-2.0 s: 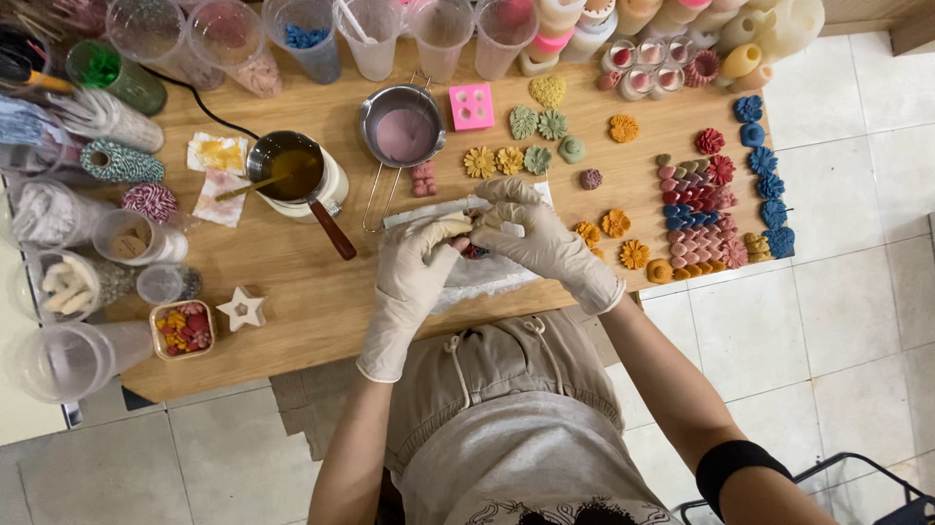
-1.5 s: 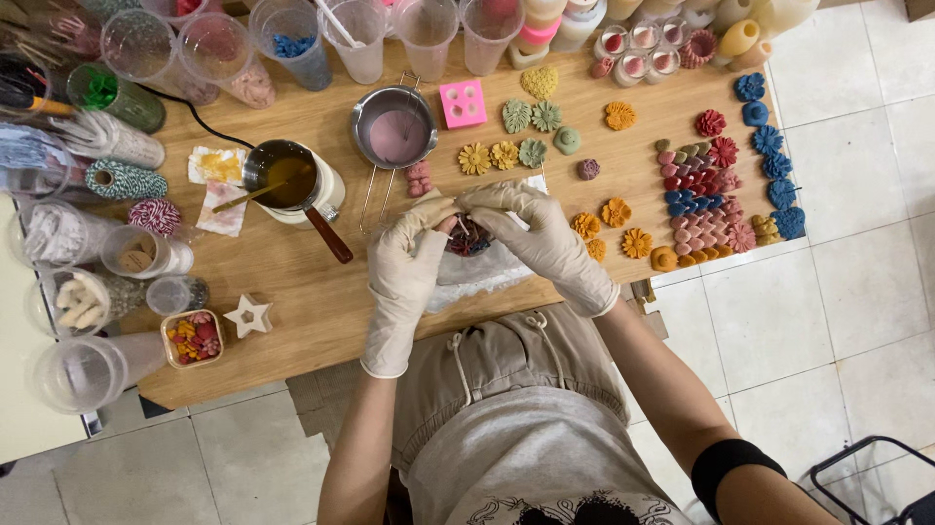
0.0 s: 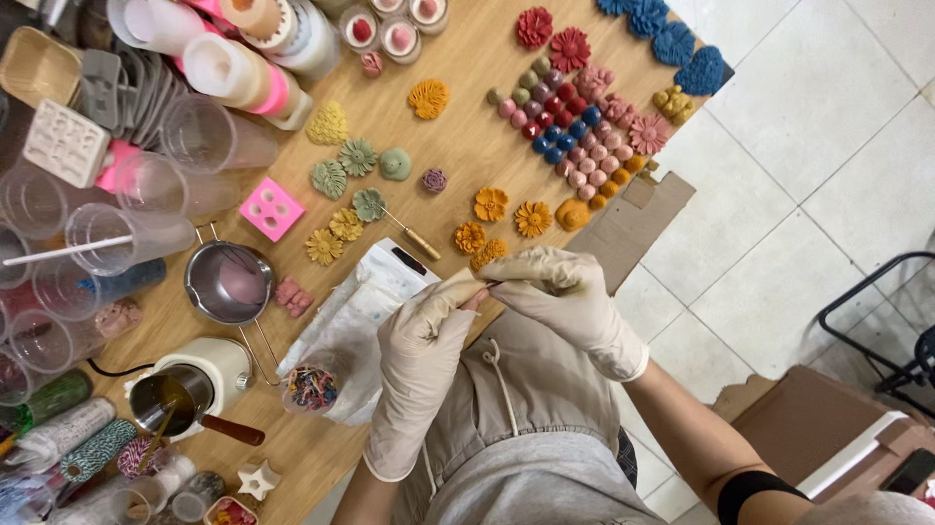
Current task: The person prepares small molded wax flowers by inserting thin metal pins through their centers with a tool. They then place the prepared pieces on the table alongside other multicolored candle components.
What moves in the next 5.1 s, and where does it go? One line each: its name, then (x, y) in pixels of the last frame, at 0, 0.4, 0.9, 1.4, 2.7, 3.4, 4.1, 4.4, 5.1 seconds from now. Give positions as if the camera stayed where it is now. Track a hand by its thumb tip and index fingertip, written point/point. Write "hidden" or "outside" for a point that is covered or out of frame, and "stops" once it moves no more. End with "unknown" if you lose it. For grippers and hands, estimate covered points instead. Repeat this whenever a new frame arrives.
small mauve wax flower: (434, 181) (434, 181) (434, 181) (436, 180) outside outside outside outside outside
thin wick pin with metal base: (489, 284) (502, 296) (514, 282) (569, 236) outside outside outside outside outside
left hand: (475, 303)/(473, 286) (479, 314)/(482, 297) (473, 309)/(455, 256) (439, 185)/(428, 159) outside outside outside outside outside
right hand: (498, 290)/(490, 267) (510, 306)/(501, 285) (523, 294)/(516, 272) (582, 234)/(577, 218) outside outside outside outside outside

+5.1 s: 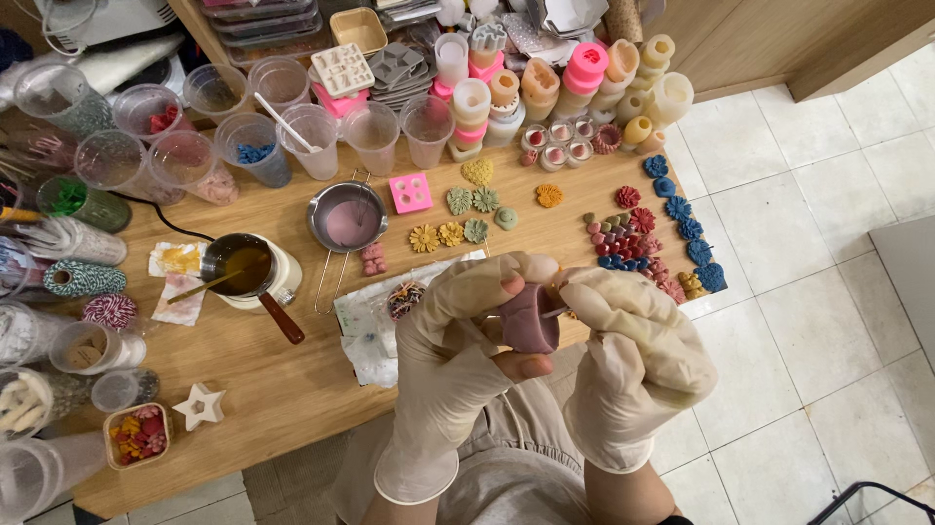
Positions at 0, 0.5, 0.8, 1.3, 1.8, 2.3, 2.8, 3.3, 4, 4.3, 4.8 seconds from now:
thin wick pin with metal base: (554, 312) (551, 310) (548, 309) (545, 308) (542, 307) (540, 308) (538, 308) (535, 308) (535, 306) (535, 308) hidden
right hand: (595, 333)/(583, 295) (577, 325)/(577, 307) (576, 323)/(577, 305) (567, 324)/(574, 298) (561, 325)/(564, 307) (555, 323)/(562, 300) (551, 323)/(561, 300) (551, 322)/(560, 299) (550, 322)/(556, 299) (547, 327)/(556, 308) (555, 329)/(558, 315)

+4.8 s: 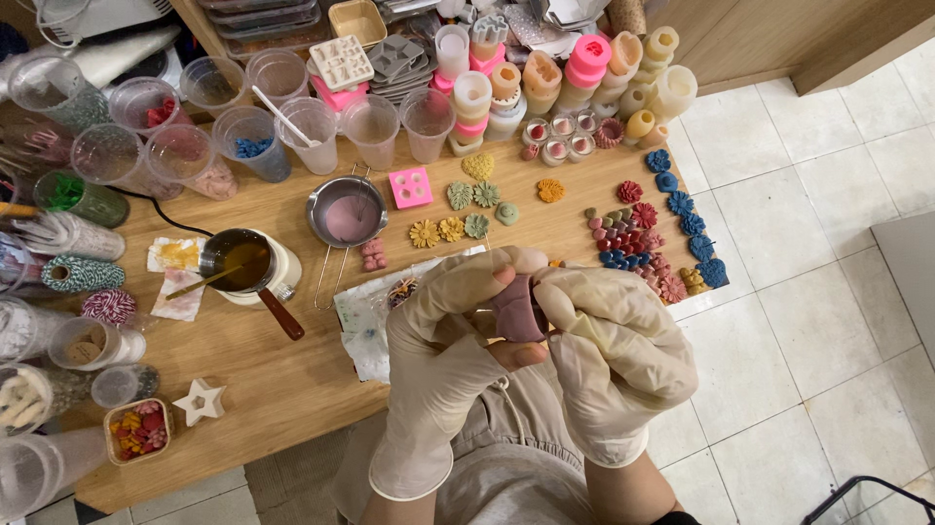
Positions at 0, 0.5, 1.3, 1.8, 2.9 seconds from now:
small mauve wax flower: (517, 309) (515, 308) (512, 308) (514, 308) (541, 276)
left hand: (539, 358)/(504, 276) (539, 356)/(503, 272) (532, 352)/(499, 274) (515, 350)/(501, 265) (527, 308)/(536, 248)
right hand: (556, 326)/(560, 311) (554, 329)/(557, 315) (531, 324)/(537, 302) (583, 358)/(558, 300) (556, 289)/(581, 259)

